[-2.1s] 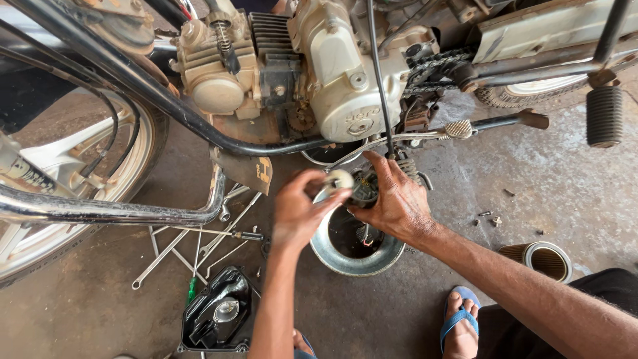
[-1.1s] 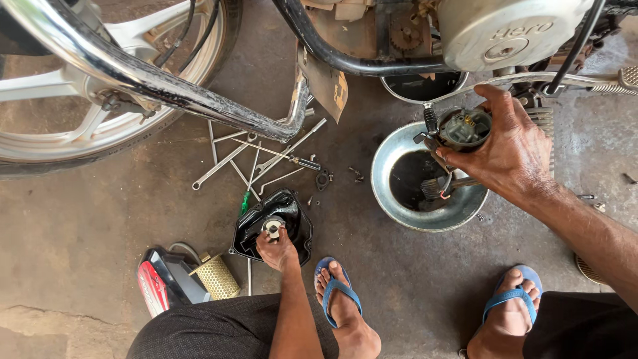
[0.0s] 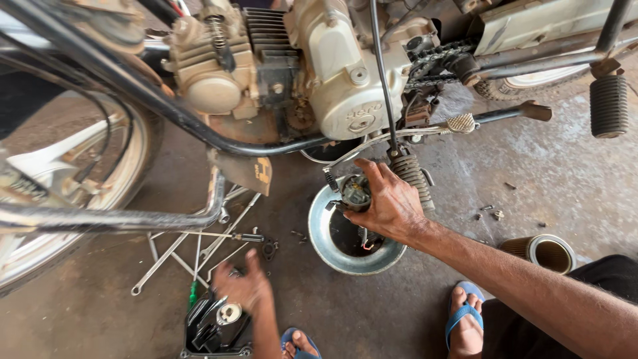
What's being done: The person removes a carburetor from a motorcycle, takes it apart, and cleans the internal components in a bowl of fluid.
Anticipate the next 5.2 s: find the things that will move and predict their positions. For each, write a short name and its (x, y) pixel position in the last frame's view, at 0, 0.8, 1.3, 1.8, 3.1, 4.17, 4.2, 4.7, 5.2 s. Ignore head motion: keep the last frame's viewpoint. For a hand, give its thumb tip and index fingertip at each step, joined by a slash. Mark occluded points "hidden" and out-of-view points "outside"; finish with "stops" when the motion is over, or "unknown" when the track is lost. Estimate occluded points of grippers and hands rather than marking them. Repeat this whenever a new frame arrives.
metal carburetor body: (356, 192) (356, 220) (336, 219) (334, 221) (338, 225) (338, 226) (336, 228) (341, 220) (342, 223)
wooden-handled cleaning brush: (369, 237) (369, 237) (369, 237) (356, 197) (372, 194) (356, 201) (357, 198) (374, 209) (376, 194)
left hand: (257, 252)/(226, 264) (350, 209)/(348, 210) (321, 215)/(332, 211) (330, 216)/(332, 213) (330, 216)/(324, 221) (333, 218)/(335, 222) (333, 218)/(335, 222) (332, 211)/(335, 214) (334, 213)/(324, 220)
right hand: (348, 216)/(357, 160) (352, 239)/(357, 201) (390, 220)/(389, 222) (365, 222)/(367, 211) (363, 219)/(362, 215) (358, 227)/(354, 218) (358, 226)/(354, 217) (377, 232)/(375, 221) (372, 215)/(372, 209)

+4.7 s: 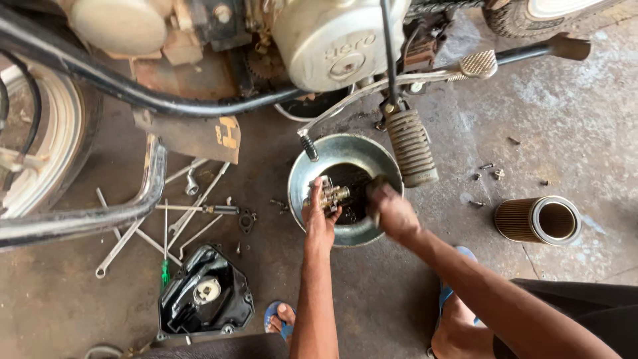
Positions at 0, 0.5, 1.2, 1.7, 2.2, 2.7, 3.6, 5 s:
wooden-handled cleaning brush: (373, 195) (379, 184) (361, 190) (365, 182) (370, 185) (371, 176) (362, 194) (364, 181)
left hand: (319, 185)/(323, 187) (322, 186)/(311, 193) (320, 186)/(312, 191) (328, 187)/(316, 192) (316, 184)/(319, 186) (319, 179)/(325, 183) (325, 181)/(320, 185) (325, 182)/(320, 185)
right hand: (371, 206)/(370, 193) (367, 189)/(366, 180) (352, 197)/(345, 195) (355, 193)/(350, 186) (361, 193)/(361, 184) (368, 185)/(366, 189) (354, 201)/(349, 189) (356, 192)/(350, 185)

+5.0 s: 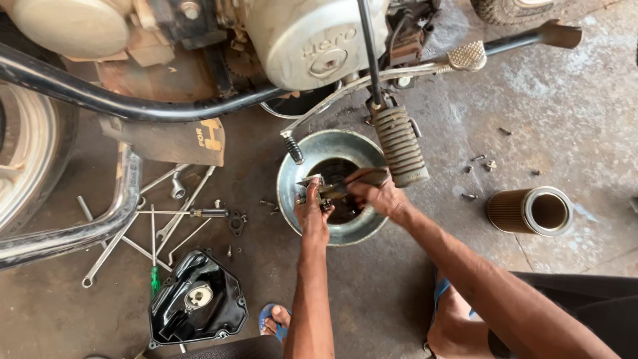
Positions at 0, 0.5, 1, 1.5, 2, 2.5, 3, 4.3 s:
wooden-handled cleaning brush: (354, 183) (370, 180) (360, 173) (360, 186) (351, 188) (369, 183) (347, 191) (359, 191)
left hand: (318, 180)/(314, 182) (311, 179)/(312, 181) (303, 184)/(312, 183) (302, 188)/(315, 183) (292, 185)/(308, 182) (304, 184)/(315, 187) (296, 184)/(313, 179) (292, 183)/(317, 177)
right hand: (350, 190)/(344, 183) (363, 186)/(361, 174) (371, 176)/(367, 173) (352, 193)/(349, 188) (352, 192)/(347, 189) (357, 192)/(359, 186) (343, 204)/(342, 199) (354, 201)/(353, 192)

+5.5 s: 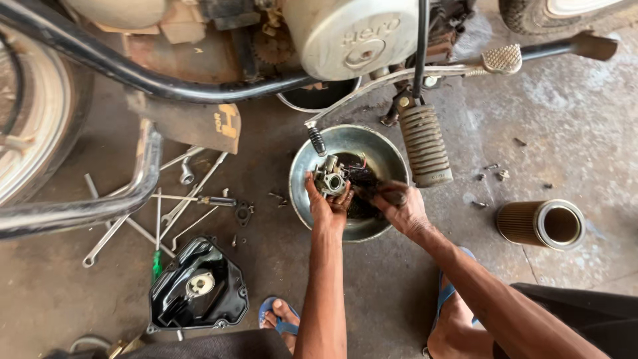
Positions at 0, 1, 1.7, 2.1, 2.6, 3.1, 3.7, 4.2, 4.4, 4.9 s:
wooden-handled cleaning brush: (380, 191) (379, 196) (372, 177) (362, 190) (369, 181) (373, 192) (375, 189) (376, 178) (367, 190) (369, 179)
left hand: (305, 178)/(325, 173) (310, 174)/(323, 174) (324, 176)/(318, 181) (326, 175)/(313, 183) (316, 181)/(326, 183) (307, 183)/(323, 181) (307, 182)/(324, 176) (312, 183)/(319, 180) (309, 182)/(320, 181) (306, 181)/(319, 180)
right hand: (372, 197)/(374, 187) (371, 202)/(369, 194) (369, 187)/(365, 181) (363, 195)/(360, 186) (369, 192)/(365, 185) (368, 197)/(365, 189) (371, 196)/(368, 190) (368, 191)/(365, 191) (361, 190)/(359, 190) (367, 186)/(365, 187)

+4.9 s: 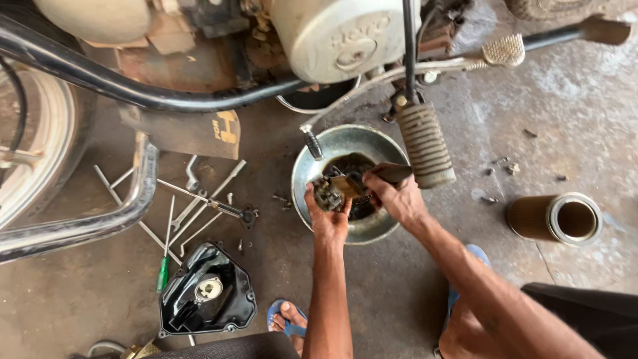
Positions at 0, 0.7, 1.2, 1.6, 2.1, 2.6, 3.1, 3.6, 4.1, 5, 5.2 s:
wooden-handled cleaning brush: (369, 179) (358, 189) (361, 207) (365, 182) (370, 190) (361, 191) (371, 207) (349, 190) (350, 197) (362, 191) (366, 179)
left hand: (306, 184)/(319, 181) (306, 186)/(318, 182) (316, 185)/(311, 182) (316, 186)/(307, 187) (302, 184)/(314, 180) (301, 185)/(316, 178) (296, 188)/(321, 179) (304, 193)/(323, 182) (302, 191)/(318, 181) stops
right hand: (366, 187)/(365, 187) (363, 190)/(361, 194) (359, 213)/(360, 204) (361, 191)/(357, 183) (369, 193)/(364, 189) (357, 199)/(354, 193) (369, 209)/(365, 204) (350, 196)/(347, 189) (353, 199)/(352, 192) (359, 199)/(354, 191) (363, 188)/(365, 176)

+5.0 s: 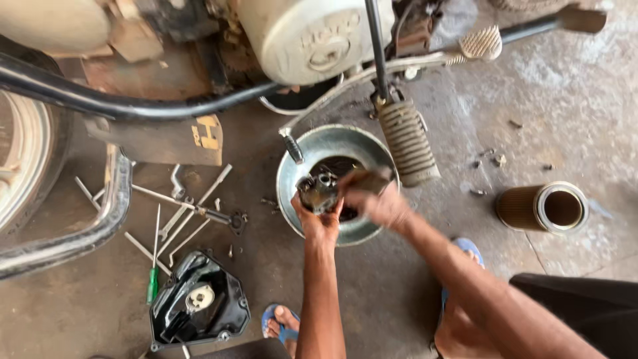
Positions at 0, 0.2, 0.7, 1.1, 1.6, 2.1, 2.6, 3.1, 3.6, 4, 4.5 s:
wooden-handled cleaning brush: (352, 186) (355, 175) (349, 182) (357, 179) (359, 198) (344, 190) (356, 179) (334, 181) (349, 179) (364, 199) (342, 188)
right hand: (349, 195)/(344, 187) (352, 184)/(354, 172) (350, 189)/(345, 183) (353, 188)/(349, 182) (356, 204)/(355, 191) (345, 193)/(343, 186) (350, 191)/(349, 188) (330, 188)/(335, 186) (346, 190)/(345, 185) (358, 204)/(360, 193) (340, 193)/(337, 190)

